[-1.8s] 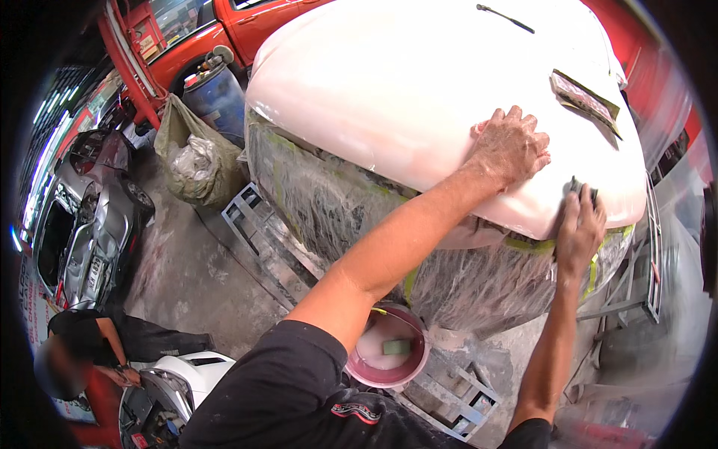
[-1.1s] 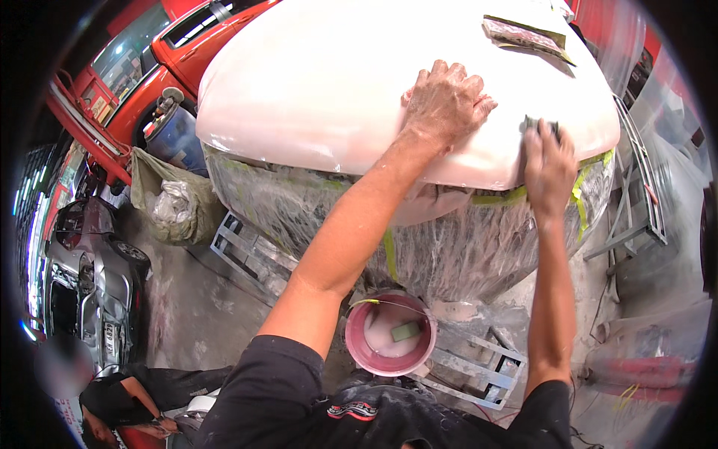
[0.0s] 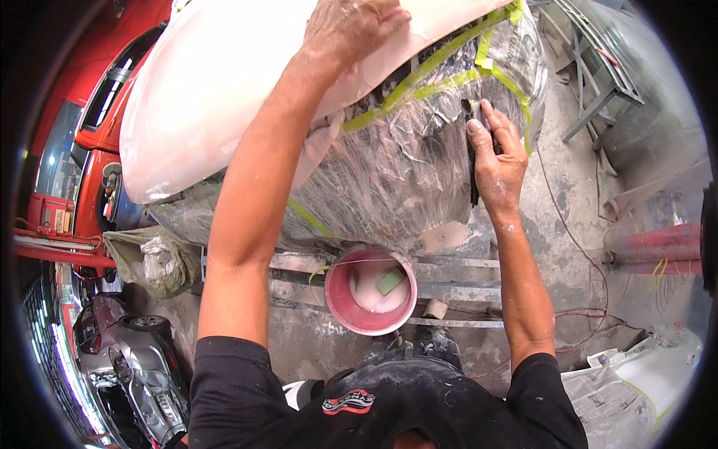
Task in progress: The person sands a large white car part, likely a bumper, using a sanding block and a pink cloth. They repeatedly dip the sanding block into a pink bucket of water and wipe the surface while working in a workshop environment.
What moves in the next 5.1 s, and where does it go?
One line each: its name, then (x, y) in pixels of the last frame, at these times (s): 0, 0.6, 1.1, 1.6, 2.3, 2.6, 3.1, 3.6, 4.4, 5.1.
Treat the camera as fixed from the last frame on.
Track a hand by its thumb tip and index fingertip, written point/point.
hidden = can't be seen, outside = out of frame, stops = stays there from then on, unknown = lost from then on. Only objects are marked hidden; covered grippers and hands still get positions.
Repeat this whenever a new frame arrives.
sanding block wrapped in dark sandpaper: (475, 140) (379, 92) (374, 41) (371, 44) (378, 42) (375, 11) (378, 54) (372, 41) (378, 7) (370, 15)
pink cloth: (350, 67) (280, 122) (287, 124) (284, 125) (285, 124) (289, 126) (294, 127) (296, 124) (313, 124) (299, 124)
left hand: (398, 22)/(384, 19) (297, 56)/(280, 53) (290, 45)/(277, 50) (288, 53)/(276, 57) (291, 51)/(278, 56) (293, 48)/(278, 55) (303, 51)/(287, 47) (304, 47)/(289, 45) (316, 43)/(289, 39) (300, 49)/(275, 41)
right hand: (468, 126)/(481, 104) (374, 125)/(363, 93) (362, 64)/(360, 37) (357, 66)/(361, 38) (365, 59)/(368, 34) (358, 30)/(374, 10) (362, 74)/(376, 45) (363, 56)/(365, 34) (371, 19)/(374, 1) (358, 35)/(360, 15)

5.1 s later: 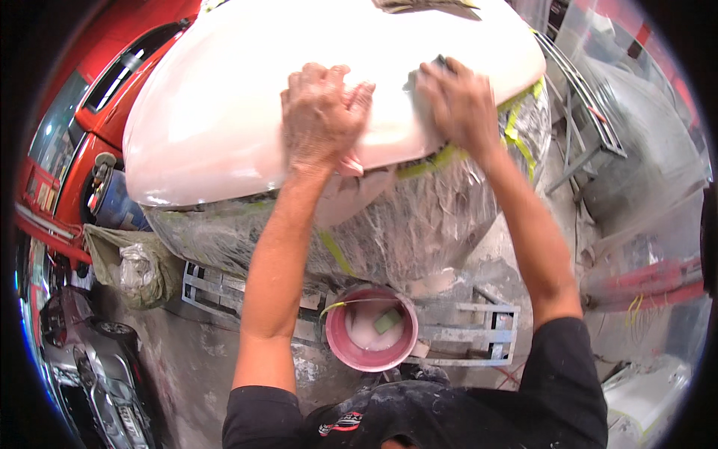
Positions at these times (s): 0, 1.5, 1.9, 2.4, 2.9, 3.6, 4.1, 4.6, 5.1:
sanding block wrapped in dark sandpaper: (433, 73) (437, 131) (425, 103) (429, 101) (440, 139) (449, 120) (482, 78) (488, 91) (457, 128)
left hand: (368, 89)/(343, 72) (373, 87)/(357, 78) (372, 77)/(358, 78) (369, 81)/(358, 81) (367, 80)/(359, 79) (380, 84)/(362, 76) (372, 84)/(355, 75) stops
right hand: (420, 90)/(422, 70) (417, 160)/(421, 132) (415, 126)/(414, 100) (416, 116)/(421, 92) (418, 161)/(427, 134) (432, 136)/(440, 111) (465, 85)/(476, 70) (470, 94)/(481, 80) (445, 131)/(453, 111)

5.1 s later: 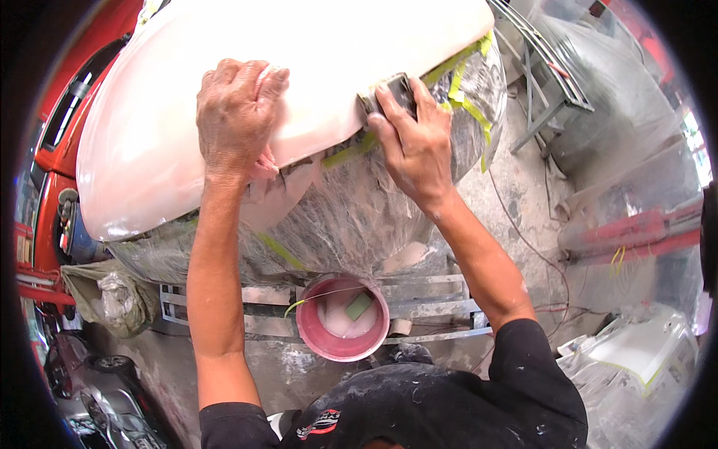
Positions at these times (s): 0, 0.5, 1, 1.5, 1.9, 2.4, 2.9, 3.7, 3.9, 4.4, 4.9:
sanding block wrapped in dark sandpaper: (388, 99) (394, 41) (406, 16) (387, 78) (388, 76) (393, 72) (389, 25) (376, 89) (361, 92) (364, 114) (363, 75)
pink cloth: (266, 157) (257, 163) (259, 111) (260, 99) (262, 95) (265, 94) (262, 153) (261, 166) (254, 172) (237, 177) (249, 172)
left hand: (285, 74)/(266, 69) (292, 72)/(270, 64) (310, 87)/(275, 66) (292, 86)/(264, 71) (288, 86)/(262, 73) (294, 81)/(270, 67) (288, 74)/(269, 65) (276, 72)/(265, 71) (278, 73)/(263, 71) (279, 73)/(262, 74) (293, 69)/(274, 64)
right hand: (373, 106)/(381, 81) (387, 52)/(387, 33) (393, 24)/(402, 12) (373, 94)/(379, 73) (372, 94)/(377, 71) (382, 88)/(385, 64) (378, 33)/(385, 17) (359, 106)/(367, 83) (346, 113)/(352, 86) (350, 137)/(355, 107) (357, 90)/(358, 64)

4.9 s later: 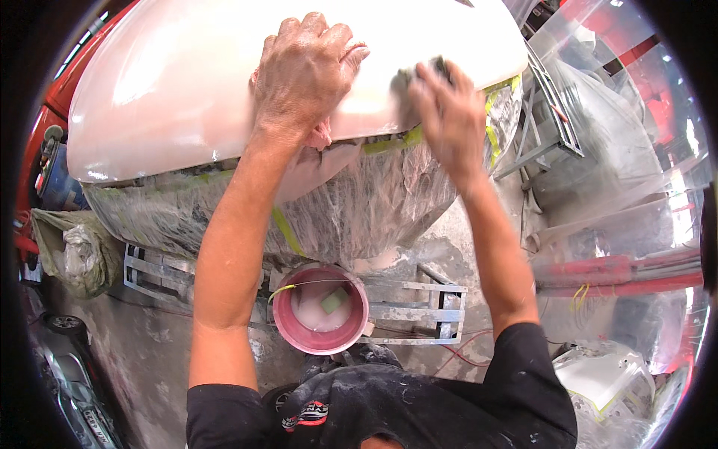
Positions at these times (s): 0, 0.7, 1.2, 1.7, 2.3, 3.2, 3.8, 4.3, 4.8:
sanding block wrapped in dark sandpaper: (422, 79) (437, 70) (455, 48) (453, 73) (453, 161) (439, 257) (448, 256) (447, 177) (410, 132)
pink cloth: (321, 131) (319, 131) (320, 132) (317, 135) (337, 102) (227, 85) (249, 54) (249, 54) (262, 71)
left hand: (362, 51)/(344, 39) (358, 55)/(341, 41) (362, 54)/(343, 41) (356, 55)/(342, 44) (368, 29)/(353, 17) (260, 12)/outside (382, 157)/(378, 98) (331, 171)/(358, 130) (300, 57)/(279, 13)
right hand: (413, 90)/(418, 67) (433, 79)/(435, 60) (450, 50)/(453, 39) (444, 71)/(452, 55) (439, 174)/(446, 152) (446, 240)/(439, 229) (457, 236)/(447, 226) (442, 178)/(455, 151) (385, 156)/(399, 127)

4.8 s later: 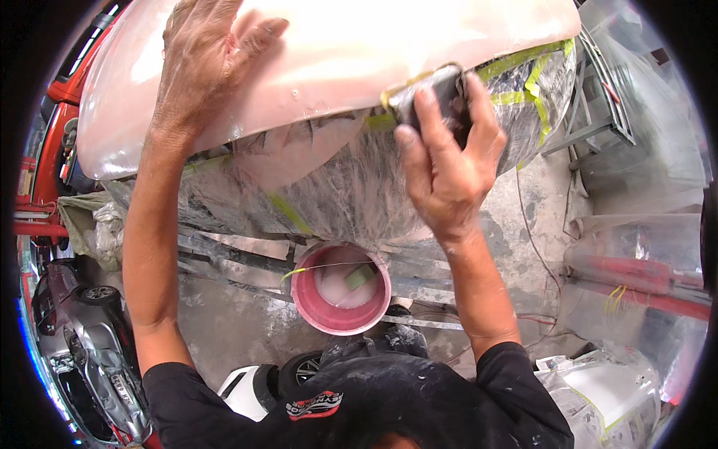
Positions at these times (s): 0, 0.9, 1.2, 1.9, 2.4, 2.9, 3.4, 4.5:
sanding block wrapped in dark sandpaper: (430, 101) (430, 23) outside outside (463, 13) (479, 27) (466, 45) (511, 35)
pink cloth: (230, 45) (222, 15) (237, 0) outside (246, 2) (232, 3) (225, 7) (227, 5)
left hand: (272, 19)/outside (239, 11)/outside outside (241, 4)/outside (263, 9)/outside (249, 10)/outside (242, 10)/outside (242, 6)/outside
right hand: (398, 133)/(413, 94) (411, 58)/(412, 18) (436, 11)/outside outside (452, 23)/(457, 4) (469, 40)/(471, 14) (450, 65)/(461, 33) (492, 43)/(502, 27)

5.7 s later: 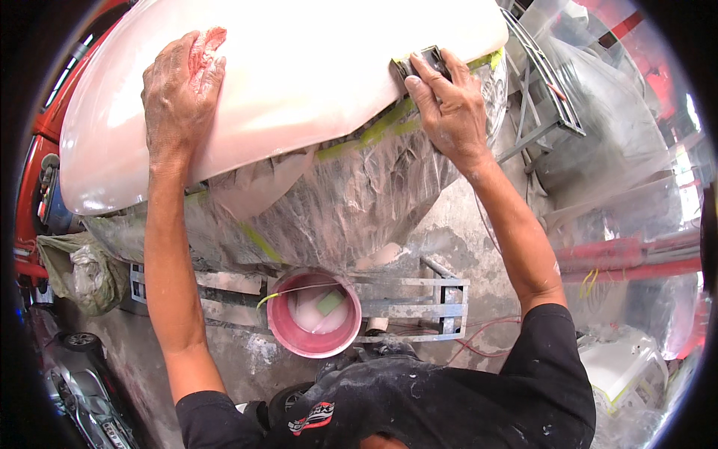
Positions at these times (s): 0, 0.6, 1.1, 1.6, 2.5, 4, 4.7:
sanding block wrapped in dark sandpaper: (420, 67) (447, 34) (386, 115) (434, 60) (383, 114) (434, 18) (452, 204)
pink cloth: (203, 56) (209, 52) (206, 52) (202, 51) (209, 51) (208, 55) (343, 46)
left hand: (217, 60)/(197, 32) (224, 59)/(206, 28) (220, 59)/(203, 30) (215, 58)/(200, 28) (223, 56)/(208, 26) (224, 60)/(203, 36) (408, 70)/(411, 62)
right hand: (411, 72)/(414, 50) (432, 38)/(438, 31) (366, 138)/(375, 108) (416, 68)/(432, 47) (362, 139)/(373, 107) (425, 24)/(431, 16) (450, 197)/(457, 174)

